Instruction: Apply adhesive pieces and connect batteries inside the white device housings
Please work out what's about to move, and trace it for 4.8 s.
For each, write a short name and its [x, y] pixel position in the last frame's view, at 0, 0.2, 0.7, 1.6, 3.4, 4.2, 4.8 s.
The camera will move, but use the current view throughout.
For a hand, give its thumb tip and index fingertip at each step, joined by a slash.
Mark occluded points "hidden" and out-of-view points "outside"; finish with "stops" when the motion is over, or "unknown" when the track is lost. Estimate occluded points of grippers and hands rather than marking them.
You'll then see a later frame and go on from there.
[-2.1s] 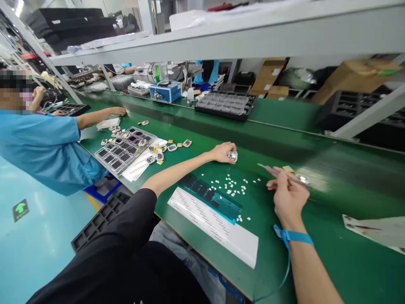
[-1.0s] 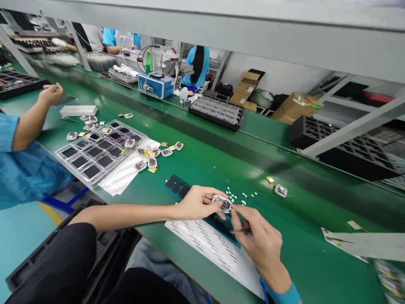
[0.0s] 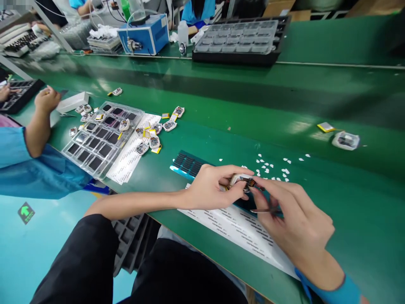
metal tweezers: [267, 210] [267, 217] [267, 213] [288, 212] hidden hidden [335, 194]
white device housing with battery: [242, 182] [242, 182] [237, 184] [247, 194] [254, 247] [251, 251] [244, 182]
left hand: [246, 184]/[255, 176] [245, 185]/[254, 178] [243, 183]/[250, 179] [253, 190]/[260, 193] [254, 254]/[254, 247] [253, 253]/[250, 243] [251, 186]/[259, 177]
right hand: [255, 188]/[248, 176] [256, 191]/[248, 179] [249, 191]/[243, 183] [278, 184]/[274, 165] unknown

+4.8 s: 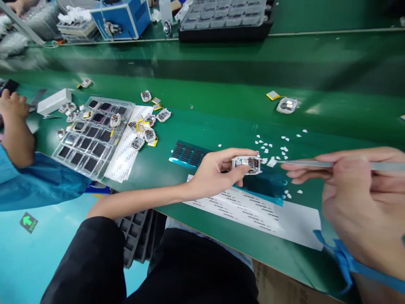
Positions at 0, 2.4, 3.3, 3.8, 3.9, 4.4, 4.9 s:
metal tweezers: [345, 165] [323, 190] [311, 194] [358, 188] [358, 192] [340, 214] [301, 226]
white device housing with battery: [247, 165] [257, 159] [261, 184] [290, 174] [253, 135] [252, 160] [243, 152]
left hand: [255, 168]/[262, 158] [254, 162]/[257, 159] [253, 188]/[250, 186] [265, 171]/[267, 172] [242, 135]/[243, 141] [254, 158]/[249, 164] [249, 156]/[229, 155]
right hand: [334, 148]/[312, 164] [294, 185]/[285, 188] [279, 193]/[257, 189] [301, 175]/[292, 164] [305, 176]/[298, 162] [298, 193]/[290, 176] [289, 210]/[266, 190]

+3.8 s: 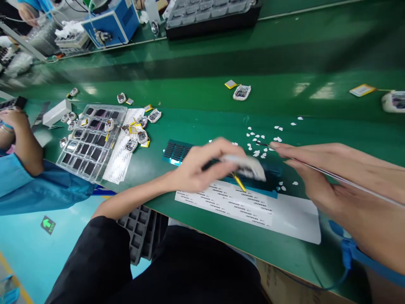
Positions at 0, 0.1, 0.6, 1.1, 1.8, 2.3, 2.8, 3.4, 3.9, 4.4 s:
metal tweezers: [335, 177] [332, 181] [314, 204] [280, 218] [269, 217] [265, 217] [272, 214] [282, 217] [277, 218] [288, 206]
white device housing with battery: [246, 166] [220, 130] [220, 155] [215, 147] [215, 155] [218, 155] [218, 156] [215, 132] [188, 115] [160, 98]
white device housing with battery: [242, 92] [242, 92] [242, 92] [242, 92] [242, 92] [242, 92] [242, 92] [242, 92] [209, 92] [227, 116]
left hand: [239, 165]/[245, 165] [219, 130]/[223, 137] [236, 152]/[234, 159] [231, 151]/[215, 151] [244, 157]/[211, 162] [247, 155]/[218, 160] [245, 154]/[218, 158] [224, 132]/[209, 125] [202, 93]/[207, 84] [226, 112]/[217, 116]
right hand: [284, 166]/[269, 155] [287, 167]/[272, 153] [281, 185]/[263, 168] [273, 202]/[243, 184] [264, 197]/[239, 182] [252, 186]/[238, 176] [254, 186]/[244, 176] [262, 181]/[258, 177] [260, 185]/[245, 184] [260, 182]/[252, 170]

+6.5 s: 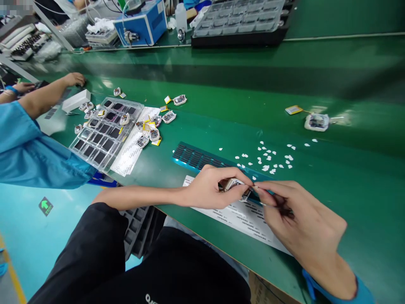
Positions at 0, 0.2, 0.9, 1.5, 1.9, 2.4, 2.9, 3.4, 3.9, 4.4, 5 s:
metal tweezers: [278, 207] [284, 213] [264, 203] [256, 211] [282, 222] [297, 211] [332, 230] [352, 247] [357, 250] [343, 185] [297, 188]
white device housing with battery: [238, 189] [240, 192] [239, 189] [237, 188] [238, 190] [247, 195] [248, 228] [248, 230] [249, 231] [240, 178] [249, 184]
left hand: [248, 189]/[250, 189] [255, 192]/[250, 193] [245, 186]/[246, 182] [245, 188]/[241, 185] [246, 192]/[241, 192] [257, 207]/[261, 194] [246, 224]/[256, 228] [245, 225]/[253, 232] [237, 216]/[254, 232] [248, 180]/[261, 174] [251, 198]/[269, 176]
right hand: [259, 188]/[251, 187] [260, 189]/[251, 185] [265, 189]/[248, 174] [272, 197]/[242, 180] [262, 197]/[244, 187] [254, 193]/[253, 201] [348, 225]/[315, 238] [320, 229]/[308, 250] [336, 236]/[317, 240] [334, 173]/[316, 179] [293, 180]/[277, 190]

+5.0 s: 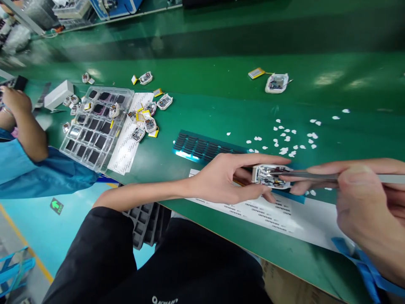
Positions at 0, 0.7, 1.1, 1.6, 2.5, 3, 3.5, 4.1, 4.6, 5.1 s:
metal tweezers: [339, 177] [339, 176] [337, 178] [358, 187] outside outside [350, 254] [321, 245] [318, 231] [324, 231]
white device housing with battery: [271, 177] [273, 180] [268, 181] [272, 165] [282, 199] [268, 136] [268, 159] [258, 165] [264, 161] [273, 160]
left hand: [271, 191]/[291, 161] [272, 195]/[291, 166] [272, 186]/[286, 167] [263, 165]/[270, 156] [260, 190]/[257, 192] [253, 135]/[249, 143] [285, 153]/[239, 153] [285, 161]/[231, 163] [282, 157]/[250, 150] [280, 161]/[251, 148]
right hand: [336, 168]/[306, 180] [325, 163]/[300, 184] [315, 168]/[296, 191] unknown

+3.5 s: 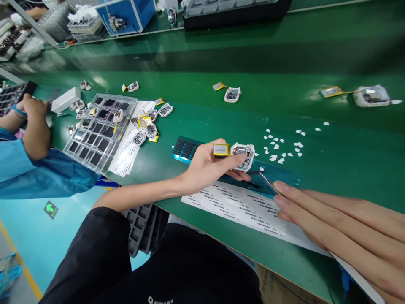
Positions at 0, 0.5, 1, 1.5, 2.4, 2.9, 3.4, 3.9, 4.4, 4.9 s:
metal tweezers: [323, 247] [298, 238] [298, 227] [303, 227] [313, 239] [320, 212] [291, 203] [285, 216] [300, 213] [284, 217]
white device housing with battery: [242, 156] [234, 160] [241, 159] [249, 159] [198, 104] [179, 83] stops
white device housing with battery: [232, 95] [232, 95] [232, 95] [232, 95] [208, 92] [246, 123] [266, 187] [254, 182] [254, 180] [255, 191]
left hand: [268, 157]/[231, 158] [268, 164]/[224, 167] [266, 161]/[241, 156] [265, 165]/[242, 154] [198, 91]/[207, 80] [248, 114]/[248, 109] [275, 182]/[263, 174] [258, 180]/[262, 177] [255, 178]/[267, 180] [266, 190]/[265, 189]
right hand: [316, 229]/[280, 206] [302, 230]/[258, 204] [291, 220]/[265, 195] [274, 195]/[261, 183] [279, 200]/[289, 207] [295, 197]/[281, 192] [274, 183]/[277, 189] [272, 182]/[263, 182] [279, 181]/[265, 171] [289, 188]/[268, 173]

